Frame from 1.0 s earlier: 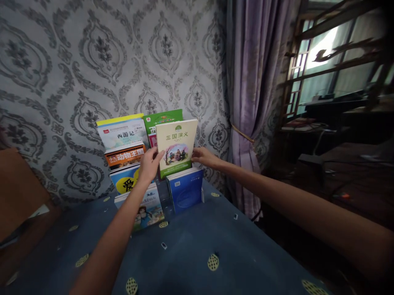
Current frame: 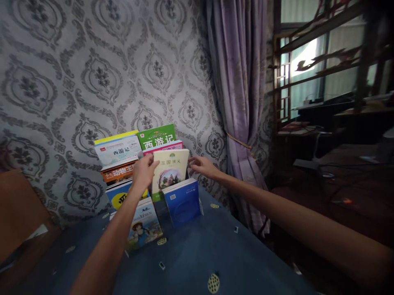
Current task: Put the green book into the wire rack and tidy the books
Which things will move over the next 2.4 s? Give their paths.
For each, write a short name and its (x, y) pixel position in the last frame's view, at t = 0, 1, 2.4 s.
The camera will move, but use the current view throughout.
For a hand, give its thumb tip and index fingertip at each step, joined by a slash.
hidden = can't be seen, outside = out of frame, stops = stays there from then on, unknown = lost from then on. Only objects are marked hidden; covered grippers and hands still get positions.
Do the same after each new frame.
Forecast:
cream and green illustrated book: (170, 175) hidden (166, 165)
dark blue book with gold title: (190, 170) (173, 179) (174, 178)
right hand: (191, 167)/(187, 163) (176, 177)/(172, 174) (175, 175)/(176, 167)

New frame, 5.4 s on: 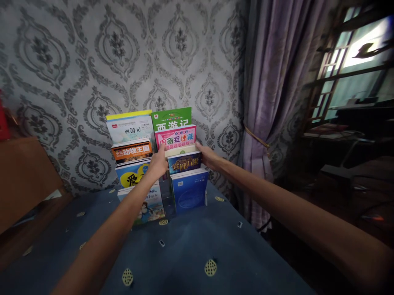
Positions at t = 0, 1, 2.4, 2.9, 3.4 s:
left hand: (168, 162)/(168, 149) (170, 167)/(170, 165) (170, 168)/(165, 165) (171, 168)/(168, 169) (170, 168)/(168, 171)
right hand: (194, 143)/(187, 147) (196, 150)/(197, 156) (200, 151)/(198, 161) (201, 154)/(199, 167) (199, 157)/(199, 169)

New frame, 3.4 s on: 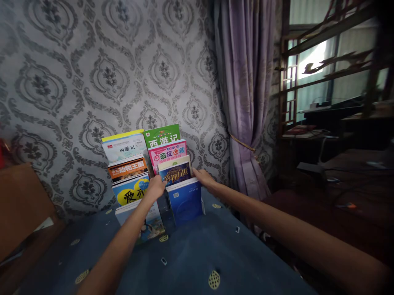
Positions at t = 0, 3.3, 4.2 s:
right hand: (191, 168)/(193, 179) (183, 146)/(184, 146) (189, 162)/(191, 167)

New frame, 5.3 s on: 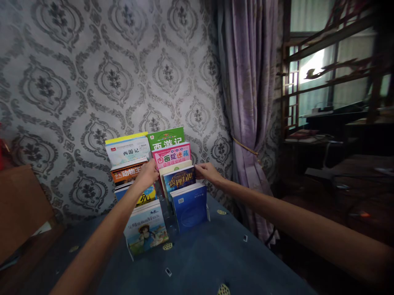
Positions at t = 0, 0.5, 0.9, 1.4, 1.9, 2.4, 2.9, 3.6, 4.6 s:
left hand: (155, 174)/(158, 169) (159, 173)/(161, 173) (163, 172)/(165, 170) (164, 183)/(167, 179) (162, 187)/(163, 181) (182, 225)/(172, 206) unknown
right hand: (193, 166)/(193, 172) (193, 167)/(194, 172) (195, 166)/(195, 171) (196, 171)/(197, 179) (201, 174)/(196, 180) (206, 184)/(199, 188) (204, 189)/(197, 193) (159, 196)/(155, 190) (149, 178)/(150, 173)

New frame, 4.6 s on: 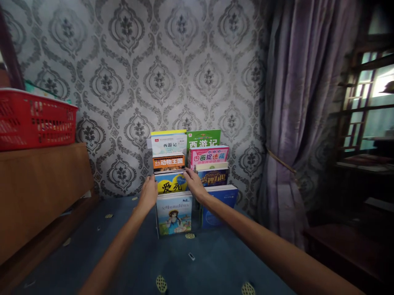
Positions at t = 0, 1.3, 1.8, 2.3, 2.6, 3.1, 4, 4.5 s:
left hand: (155, 182)/(157, 178) (146, 194)/(145, 192) (140, 191)/(141, 191) unknown
right hand: (183, 172)/(182, 167) (186, 171)/(180, 163) (193, 162)/(186, 156) (183, 141)/(179, 127) (183, 140)/(177, 131) (184, 140)/(180, 133) (190, 142)/(185, 136) (187, 142)/(185, 136)

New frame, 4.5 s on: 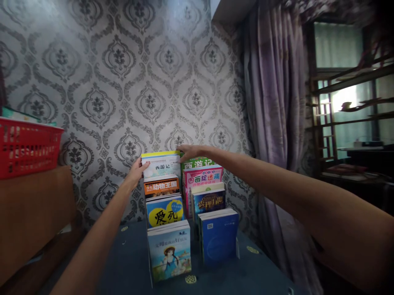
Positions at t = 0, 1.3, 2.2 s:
left hand: (152, 161)/(149, 158) (136, 153)/(146, 158) (136, 164)/(137, 162)
right hand: (180, 163)/(177, 157) (177, 161)/(173, 148) (187, 163)/(180, 161)

